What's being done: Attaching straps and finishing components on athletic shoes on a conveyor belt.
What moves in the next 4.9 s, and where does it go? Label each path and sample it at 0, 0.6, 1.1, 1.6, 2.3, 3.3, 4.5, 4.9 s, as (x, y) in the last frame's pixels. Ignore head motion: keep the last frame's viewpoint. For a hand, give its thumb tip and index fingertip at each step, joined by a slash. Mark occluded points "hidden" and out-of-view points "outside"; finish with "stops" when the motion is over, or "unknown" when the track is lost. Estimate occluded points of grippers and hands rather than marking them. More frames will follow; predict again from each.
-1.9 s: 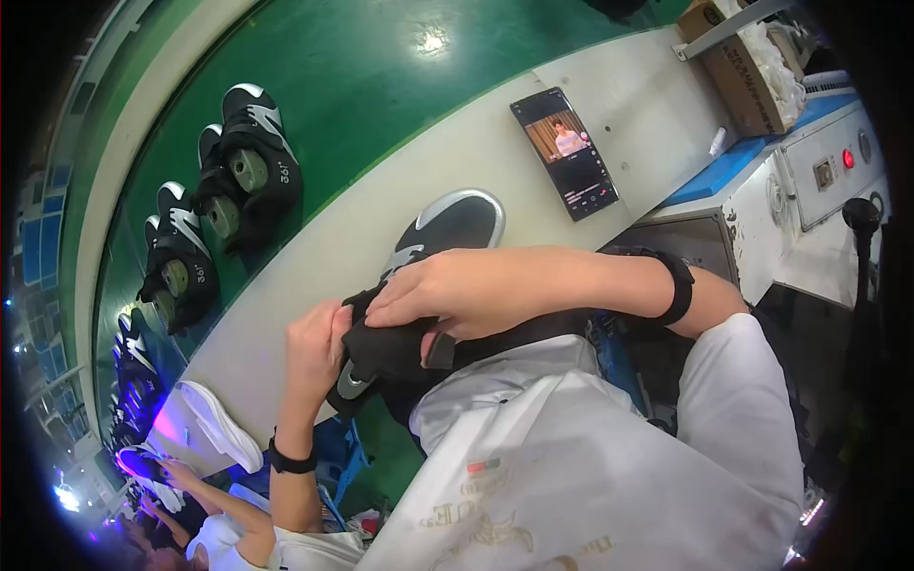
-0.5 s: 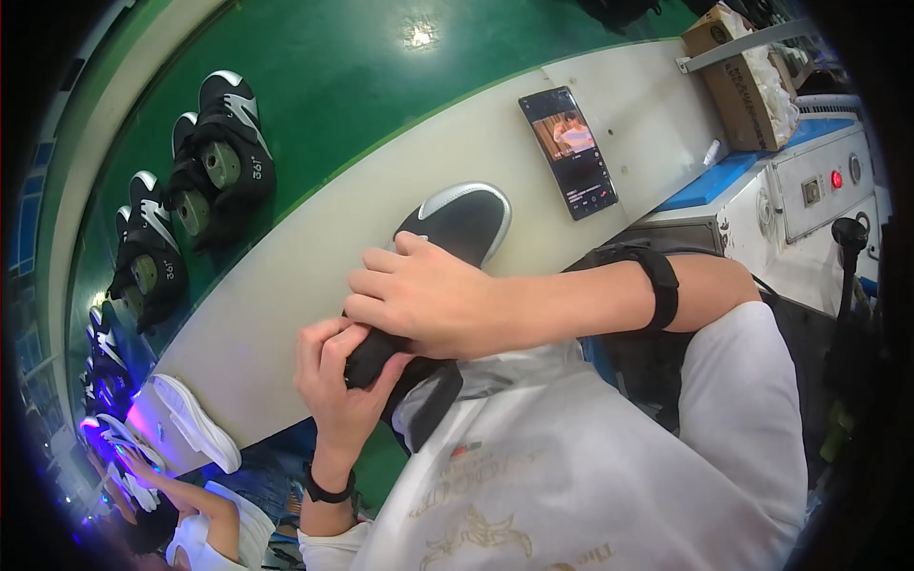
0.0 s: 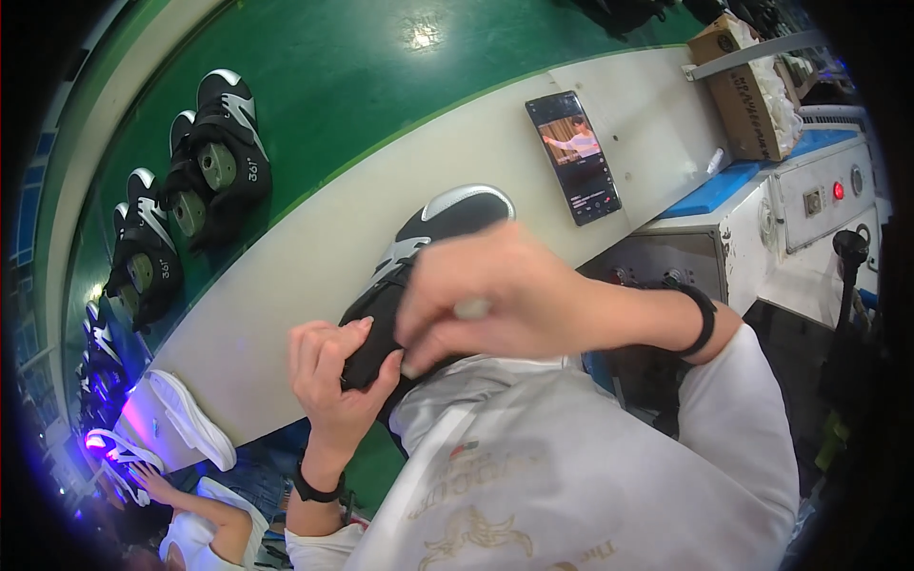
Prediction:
black and silver athletic shoe: (414, 278) (435, 285) (331, 286) (287, 339) stops
black and silver athletic shoe: hidden hidden outside (577, 2) (450, 90) (402, 278) (430, 265) (429, 265)
left hand: (389, 351)/(365, 331) (406, 351)/(380, 330) (328, 358)/(296, 353) (286, 403)/(260, 403) (407, 323)/(338, 273) (426, 363)/(376, 331) (409, 351)/(393, 310) (416, 345)/(401, 313)
right hand: (424, 353)/(415, 335) (351, 305)/(353, 293) (605, 0)/outside (590, 8)/(613, 2) (491, 91)/(502, 84) (410, 369)/(390, 349) (480, 330)/(477, 302) (486, 333)/(483, 321)

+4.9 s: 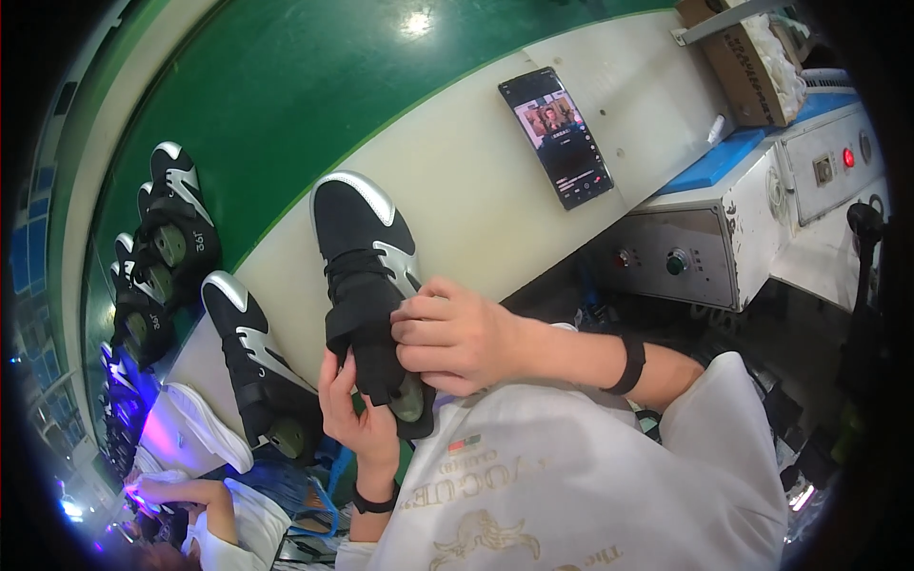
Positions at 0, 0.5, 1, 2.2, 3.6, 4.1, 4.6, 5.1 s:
black and silver athletic shoe: (254, 365) (254, 365) (254, 365) (259, 355) (322, 302) (294, 246) (239, 127) (227, 144)
black and silver athletic shoe: (368, 297) (386, 296) (390, 299) (399, 302) (388, 271) (350, 210) (277, 97) (275, 109)
left hand: (363, 375)/(342, 349) (412, 404)/(387, 373) (400, 380)/(374, 381) (296, 418)/(241, 396) (397, 407)/(309, 372) (350, 340)/(273, 310) (260, 187)/(230, 178) (360, 320)/(320, 288)
right hand: (424, 365)/(415, 356) (438, 338)/(416, 337) (419, 361)/(464, 399) (445, 362)/(443, 309) (416, 410)/(426, 301) (375, 320)/(386, 218) (266, 108)/(297, 66) outside

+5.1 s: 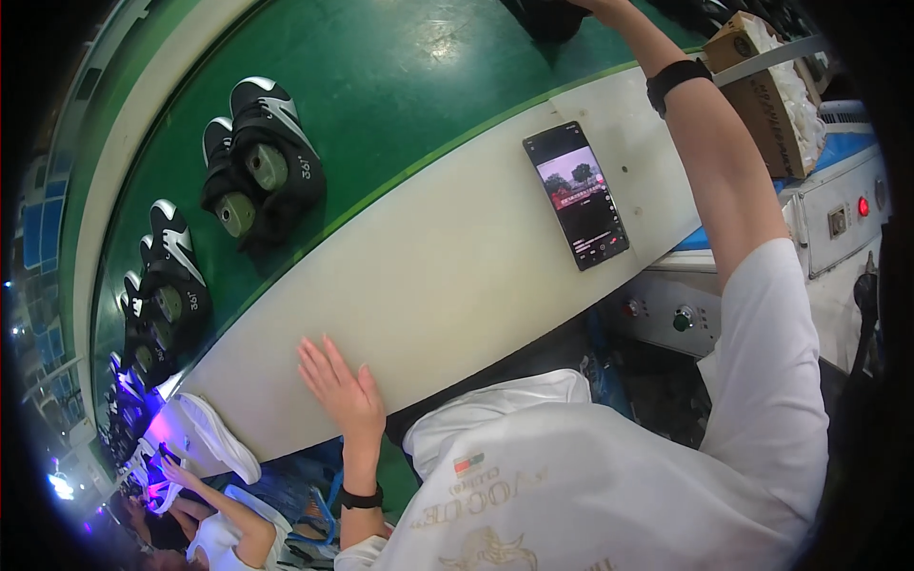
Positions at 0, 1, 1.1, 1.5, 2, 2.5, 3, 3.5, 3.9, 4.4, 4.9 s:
black and silver athletic shoe: (550, 14) (401, 314) (401, 319) (393, 338) (411, 348) (430, 339) (428, 337) (432, 328) (428, 330) (434, 328) (433, 321)
left hand: (362, 367)/(324, 337) (403, 371)/(357, 331) (406, 372)/(357, 330) (431, 418)/(368, 361) (411, 437)/(399, 412) (416, 422)/(408, 393) (369, 387)/(373, 362) (344, 440)/(355, 438) (392, 451)/(410, 439) (382, 445)/(367, 421) (401, 384)/(361, 361)
right hand: outside (452, 389)/(460, 315) (449, 412)/(458, 338) (420, 412)/(391, 368) (374, 460)/(364, 434) (375, 448)/(379, 426) (412, 461)/(394, 404) (402, 431)/(382, 374) (418, 408)/(379, 372) (415, 395)/(383, 368) (410, 352)/(396, 305)

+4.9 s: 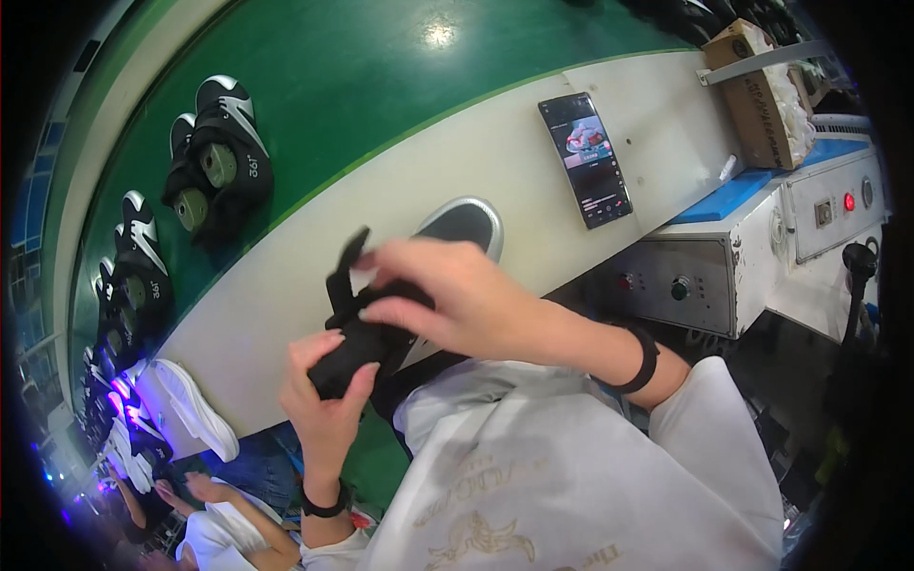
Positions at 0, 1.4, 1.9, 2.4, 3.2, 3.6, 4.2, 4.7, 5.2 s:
black and silver athletic shoe: (404, 297) (268, 330) (264, 341) (265, 343) (269, 324) (262, 335) stops
black and silver athletic shoe: hidden outside outside outside (421, 35) (416, 170) (410, 269) (425, 251) (432, 267)
left hand: (372, 365)/(330, 340) (243, 389)/(227, 387) (248, 399)/(232, 402) (253, 399)/(233, 402) (266, 379)/(238, 378) (428, 329)/(355, 278) (472, 345)/(392, 276) (485, 319)/(398, 243) (433, 326)/(421, 267)
right hand: (379, 329)/(364, 278) (518, 25)/(529, 11) outside (516, 19)/outside (376, 44)/(448, 34) (437, 179)/(439, 148) (470, 296)/(441, 264) (439, 313)/(430, 299) (496, 308)/(483, 263)

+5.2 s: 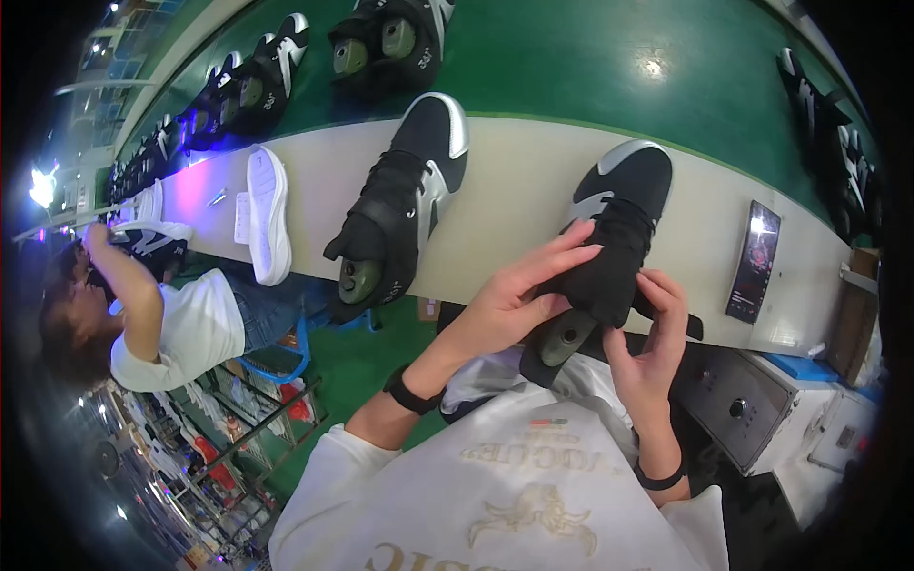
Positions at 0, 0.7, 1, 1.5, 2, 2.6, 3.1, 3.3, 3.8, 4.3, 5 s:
black and silver athletic shoe: (398, 203) (398, 203) (398, 203) (398, 203) (398, 203) (413, 190) (598, 180) (586, 209) (575, 36) stops
black and silver athletic shoe: (603, 254) (589, 245) (593, 252) (605, 273) (603, 271) (557, 284) (476, 219) (505, 203) (515, 22) stops
black and silver athletic shoe: (805, 107) (805, 107) (805, 107) (805, 107) (805, 107) (805, 107) (805, 107) (805, 107) (805, 107) (777, 86) (740, 112)
left hand: (563, 302)/(595, 248) (545, 340)/(589, 295) (523, 330)/(551, 292) (550, 335)/(574, 309) (550, 329)/(574, 299) (511, 347)/(520, 322) (460, 303)/(430, 253) (489, 304)/(462, 236) (473, 78)/(455, 24) (487, 277)/(483, 227) (507, 274)/(502, 224)
right hand: (614, 323)/(637, 281) (633, 341)/(622, 314) (662, 346)/(664, 325) (546, 238)/(567, 233) (490, 216)/(493, 204) (383, 199)/(393, 175) (596, 183)/(592, 156) (560, 281)/(567, 233) (620, 9)/outside (794, 106)/(811, 114) (761, 116)/(750, 122)

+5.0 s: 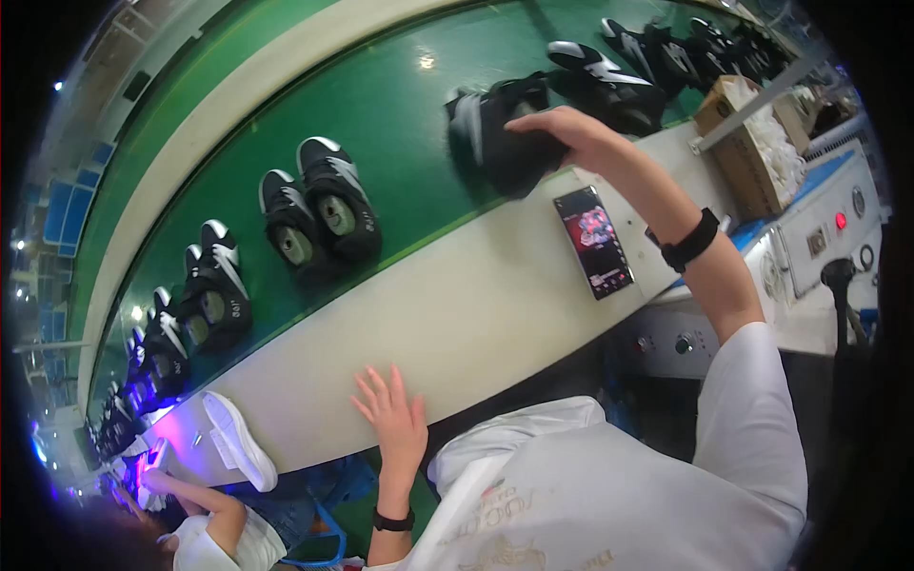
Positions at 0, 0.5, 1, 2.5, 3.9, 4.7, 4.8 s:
black and silver athletic shoe: (503, 136) (429, 357) (436, 354) (468, 341) (361, 362) stops
left hand: (418, 399)/(390, 368) (454, 412)/(389, 363) (441, 415)/(402, 379) (445, 427)/(432, 395) (326, 412)/(304, 408) (389, 453)/(390, 442) (409, 441)/(412, 431)
right hand: (512, 128)/(514, 138) (464, 404)/(458, 350) (423, 437)/(415, 422) (485, 377)/(479, 361) (594, 138)/(600, 96) (603, 95)/(621, 90) (593, 93)/(611, 87)

